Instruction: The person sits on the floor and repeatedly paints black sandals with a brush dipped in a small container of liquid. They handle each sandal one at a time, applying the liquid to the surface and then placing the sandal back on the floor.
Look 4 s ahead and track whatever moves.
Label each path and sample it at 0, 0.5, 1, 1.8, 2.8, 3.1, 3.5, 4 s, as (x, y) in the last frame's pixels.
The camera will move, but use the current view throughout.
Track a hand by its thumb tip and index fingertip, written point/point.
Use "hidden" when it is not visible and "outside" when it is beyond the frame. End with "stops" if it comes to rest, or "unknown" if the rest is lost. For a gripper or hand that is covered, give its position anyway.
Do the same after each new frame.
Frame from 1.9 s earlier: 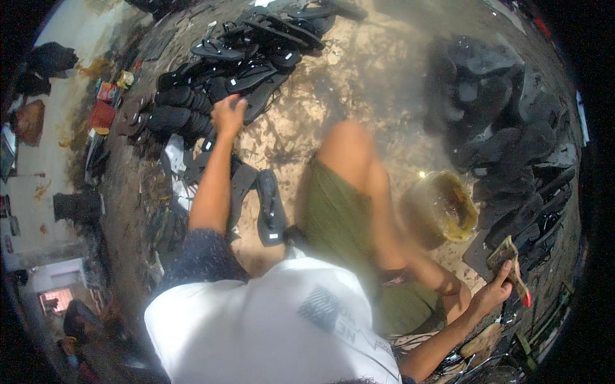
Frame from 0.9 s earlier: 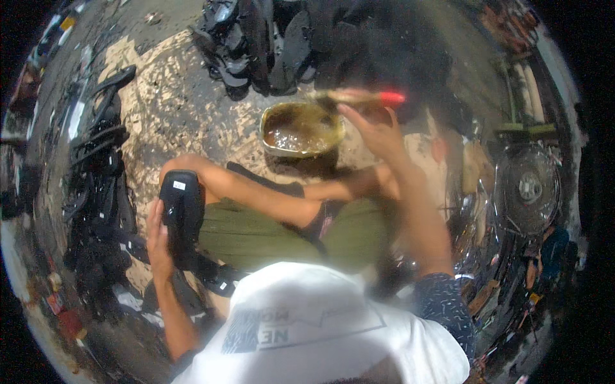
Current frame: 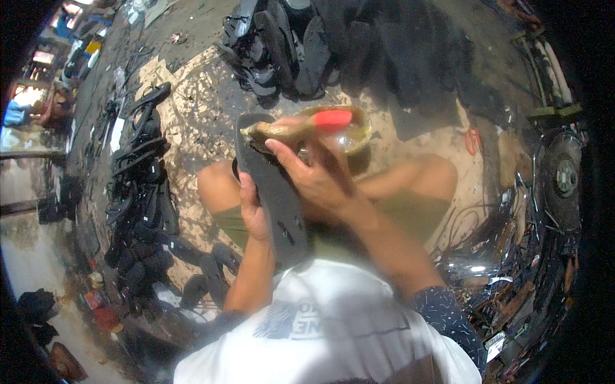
red-tipped paintbrush: (296, 125) (299, 144) (321, 124) (316, 135) (386, 125) (454, 108) (409, 77) (340, 106)
black sandal: (274, 192) (266, 183) (283, 227) (261, 135) (298, 40) hidden hidden hidden
black sandal: hidden hidden hidden hidden hidden hidden (180, 247) (211, 195)
left hand: (237, 177)/(268, 150) (227, 172)/(266, 144) (248, 223)/(288, 206) (226, 136)/(254, 113) (271, 31)/(292, 28) (200, 131)/(203, 120) (189, 245)/(179, 251) (197, 203)/(191, 191)
right hand: (277, 156)/(279, 134) (277, 161)/(272, 144) (322, 126)/(327, 117) (296, 162)/(295, 147) (365, 158)/(365, 138) (434, 113)/(434, 111) (396, 85)/(393, 84) (336, 114)/(338, 107)

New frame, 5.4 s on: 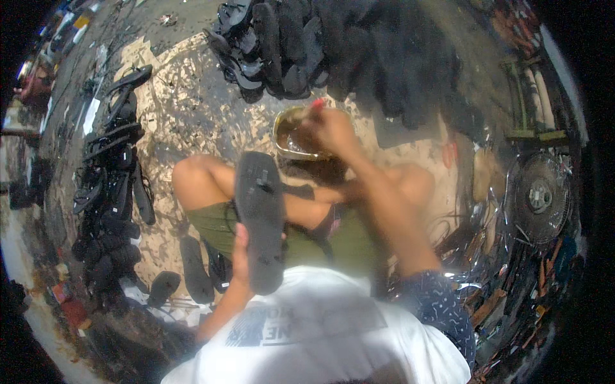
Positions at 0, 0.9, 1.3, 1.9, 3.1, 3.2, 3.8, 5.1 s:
red-tipped paintbrush: (309, 117) (317, 149) (394, 179) (455, 151) (405, 127) (403, 125) (315, 128) (335, 139)
black sandal: (260, 221) (274, 131) (333, 109) hidden hidden hidden hidden hidden
black sandal: (142, 197) (142, 197) (142, 197) (142, 197) (192, 198) (190, 197) (270, 197) (264, 132)
left hand: (229, 220)/(267, 207) (250, 122)/(290, 115) (314, 79)/(336, 85) (145, 142)/(133, 147) (205, 210)/(180, 197) (202, 206)/(177, 194) (224, 179)/(258, 147) (239, 130)/(278, 116)
right hand: (309, 124)/(311, 113) (297, 168)/(297, 149) (366, 193)/(370, 173) (445, 150)/(443, 151) (406, 127)/(407, 118) (400, 125)/(401, 116) (286, 152)/(294, 129) (305, 157)/(312, 141)

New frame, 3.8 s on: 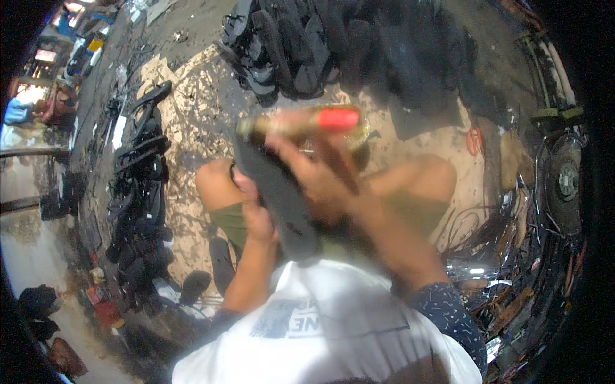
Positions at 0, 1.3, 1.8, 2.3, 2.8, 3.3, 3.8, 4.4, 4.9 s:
red-tipped paintbrush: (298, 122) (327, 130) (311, 124) (498, 182) (439, 119) (393, 102) (318, 123) (427, 94) (355, 93)
black sandal: (276, 192) (267, 134) (289, 139) (383, 43) hidden hidden hidden hidden hidden
black sandal: (228, 263) (228, 263) (228, 263) (228, 263) (228, 263) (233, 261) (184, 199) (194, 197) (213, 197)
left hand: (226, 177)/(259, 146) (241, 133)/(275, 116) (260, 127)/(294, 116) (358, 30)/(387, 39) (217, 242)/(197, 231) (245, 274)/(238, 271) (183, 222)/(175, 208) (230, 182)/(185, 175) (211, 169)/(232, 154)
right hand: (275, 147)/(278, 125) (300, 151)/(305, 135) (302, 155)/(292, 138) (473, 167)/(481, 155) (417, 120)/(422, 113) (372, 104)/(374, 100) (318, 130)/(320, 118) (413, 98)/(415, 88) (323, 110)/(324, 102)

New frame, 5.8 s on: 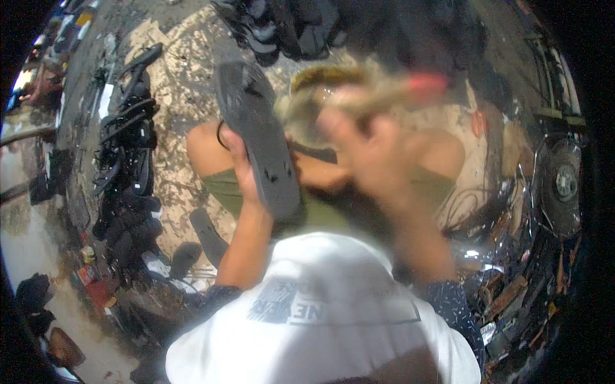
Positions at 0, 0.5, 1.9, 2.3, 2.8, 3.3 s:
red-tipped paintbrush: (363, 101) (328, 89) (474, 56) outside outside outside
black sandal: (258, 139) (289, 103) hidden hidden hidden hidden
black sandal: hidden hidden (130, 86) (130, 86) (170, 94) (197, 135)
bunch of black sandals: (127, 123) (127, 123) (127, 123) (133, 124) (143, 154) (152, 157)
left hand: (235, 144)/(282, 127) (238, 85)/(276, 67) (109, 131)/(107, 131) (114, 91)/(104, 102) (165, 115)/(162, 117) (160, 69)/(158, 64)
right hand: (324, 121)/(325, 106) (292, 140)/(287, 117) (457, 47)/(455, 63) outside outside/(396, 11) (411, 5)/(420, 14)

